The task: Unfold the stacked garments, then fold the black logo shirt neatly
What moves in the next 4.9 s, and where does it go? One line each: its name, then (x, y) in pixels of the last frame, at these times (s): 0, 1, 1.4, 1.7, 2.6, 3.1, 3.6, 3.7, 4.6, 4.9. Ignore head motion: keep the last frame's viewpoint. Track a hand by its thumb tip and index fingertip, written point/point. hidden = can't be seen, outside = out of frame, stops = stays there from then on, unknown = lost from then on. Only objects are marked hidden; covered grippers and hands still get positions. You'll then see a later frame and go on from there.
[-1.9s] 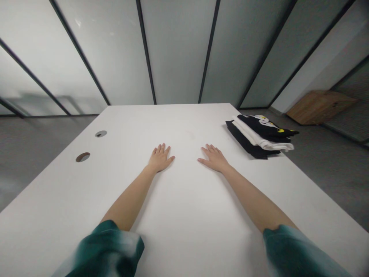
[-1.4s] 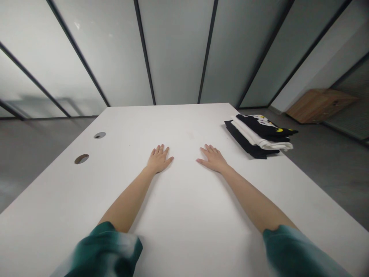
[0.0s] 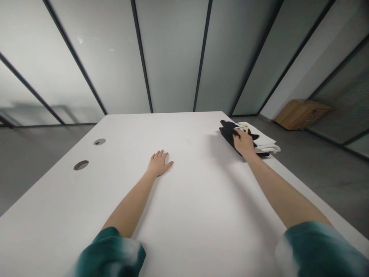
black shirt with yellow and white logo: (236, 133) (182, 154) (186, 163) (188, 162) (175, 168) (185, 160) (188, 156) (188, 157) (187, 159) (183, 162)
left hand: (172, 162)/(167, 154) (175, 162)/(176, 159) (175, 152)/(178, 157) (175, 154)/(177, 154) (156, 147)/(160, 149) (148, 149)/(146, 146) (173, 162)/(175, 159) (168, 160)/(170, 159) (179, 164)/(180, 165) (176, 158)/(178, 160)
right hand: (233, 135)/(229, 131) (191, 161)/(192, 165) (189, 161)/(190, 158) (185, 164)/(187, 165) (184, 171)/(182, 172) unknown

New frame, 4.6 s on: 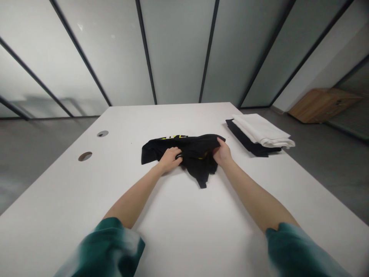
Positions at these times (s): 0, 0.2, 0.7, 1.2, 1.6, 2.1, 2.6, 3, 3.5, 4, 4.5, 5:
black shirt with yellow and white logo: (188, 152) (184, 156) (184, 159) (184, 154) (187, 160) (167, 157) (111, 146) (115, 153) (92, 157) (80, 165) stops
off-white shirt: (262, 129) (262, 129) (262, 129) (262, 129) (262, 129) (262, 129) (262, 129) (262, 129) (262, 129) (262, 129) (263, 127) (181, 144)
left hand: (180, 158)/(182, 159) (177, 151)/(180, 154) (177, 149)/(176, 145) (180, 158)/(183, 144) (186, 161)/(187, 158) (122, 132)/(118, 132) (122, 116)/(114, 106) (128, 159)/(122, 152) (96, 163)/(95, 158) (170, 156)/(167, 149) (170, 156)/(168, 149) (178, 160)/(175, 145)
right hand: (215, 137)/(211, 137) (211, 141)/(209, 135) (192, 156)/(196, 160) (191, 164)/(189, 165) (199, 148)/(197, 150) (221, 140)/(218, 143) (214, 141)/(213, 145) (211, 143)/(210, 147) (210, 143)/(209, 147) (230, 135)/(227, 135) (257, 127)/(257, 126) (201, 142)/(198, 140)

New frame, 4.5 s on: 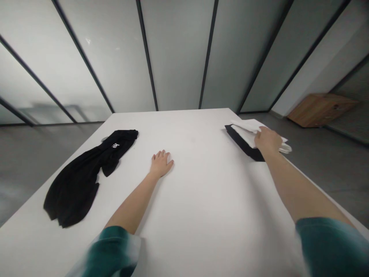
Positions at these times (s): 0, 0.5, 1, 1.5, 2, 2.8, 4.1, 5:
off-white shirt: (261, 132) (182, 149) (177, 147) (179, 151) (177, 155) (178, 157) (182, 157) (183, 162)
left hand: (172, 161)/(169, 154) (179, 165)/(176, 151) (173, 164)/(176, 155) (174, 161)/(175, 158) (165, 151)/(166, 150) (134, 149)/(129, 146) (170, 148)/(170, 155) (166, 160)/(164, 149)
right hand: (255, 133)/(255, 132) (202, 148)/(199, 146) (191, 168)/(188, 162) (186, 175)/(184, 170) (184, 175)/(181, 161) (231, 140)/(226, 141) (190, 162)/(192, 144) (201, 159)/(198, 155)

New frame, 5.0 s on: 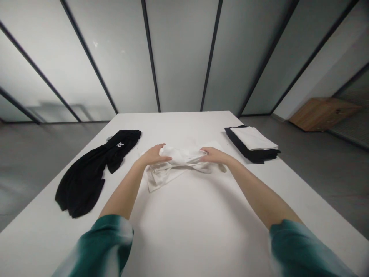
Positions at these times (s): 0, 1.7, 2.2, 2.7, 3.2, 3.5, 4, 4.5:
off-white shirt: (183, 162) (115, 158) (120, 170) (121, 164) (101, 169) (86, 177) stops
left hand: (168, 159)/(166, 149) (123, 117)/(116, 113) (113, 177)/(91, 182) (118, 174)/(112, 168) (117, 163)/(113, 148) (174, 167)/(174, 157) (173, 161)/(174, 156) (174, 161)/(174, 157)
right hand: (201, 159)/(198, 155) (217, 153)/(216, 155) (216, 154)/(214, 157) (215, 154)/(214, 157) (215, 155)/(214, 157) (215, 154)/(214, 157) (226, 149)/(223, 146) (252, 141)/(251, 144)

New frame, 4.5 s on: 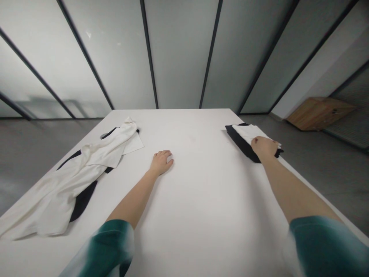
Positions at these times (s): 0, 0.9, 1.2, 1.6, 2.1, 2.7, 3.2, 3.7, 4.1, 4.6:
white shirt: (252, 135) (193, 148) (193, 148) (193, 148) (193, 148) (192, 148) (185, 155) (182, 154) (180, 161) (182, 163)
plain black garment: (258, 152) (240, 140) (240, 141) (255, 135) (256, 140) (259, 142) stops
left hand: (172, 160)/(172, 155) (172, 160)/(172, 152) (172, 160)/(172, 153) (173, 160)/(172, 155) (172, 160)/(172, 155) (172, 160)/(172, 154) (183, 170)/(181, 159) (166, 147)/(171, 147) (146, 144)/(150, 144) (184, 174)/(180, 161)
right hand: (254, 139)/(253, 142) (228, 145)/(229, 139) (221, 155)/(218, 146) (257, 131)/(253, 130) (251, 144)/(253, 142) (204, 151)/(207, 148) (203, 151)/(203, 158) (186, 169)/(184, 162) (206, 143)/(201, 152) (200, 153)/(199, 155)

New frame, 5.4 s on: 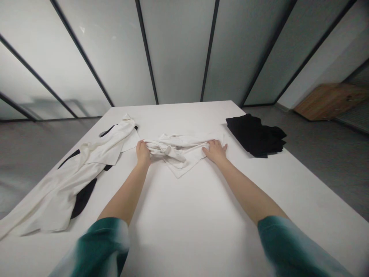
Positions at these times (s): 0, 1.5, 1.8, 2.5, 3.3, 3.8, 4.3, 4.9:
white shirt: (180, 152) hidden (27, 140) (84, 165) stops
plain black garment: (261, 135) (261, 135) (261, 135) (261, 135) (260, 135) (198, 132) (184, 139) (179, 144)
right hand: (204, 148)/(207, 143) (228, 142)/(226, 144) (221, 144)/(220, 147) (220, 146)/(218, 148) (252, 137)/(255, 135) (220, 121)/(216, 121) (199, 152)/(198, 144) (193, 156)/(192, 144)

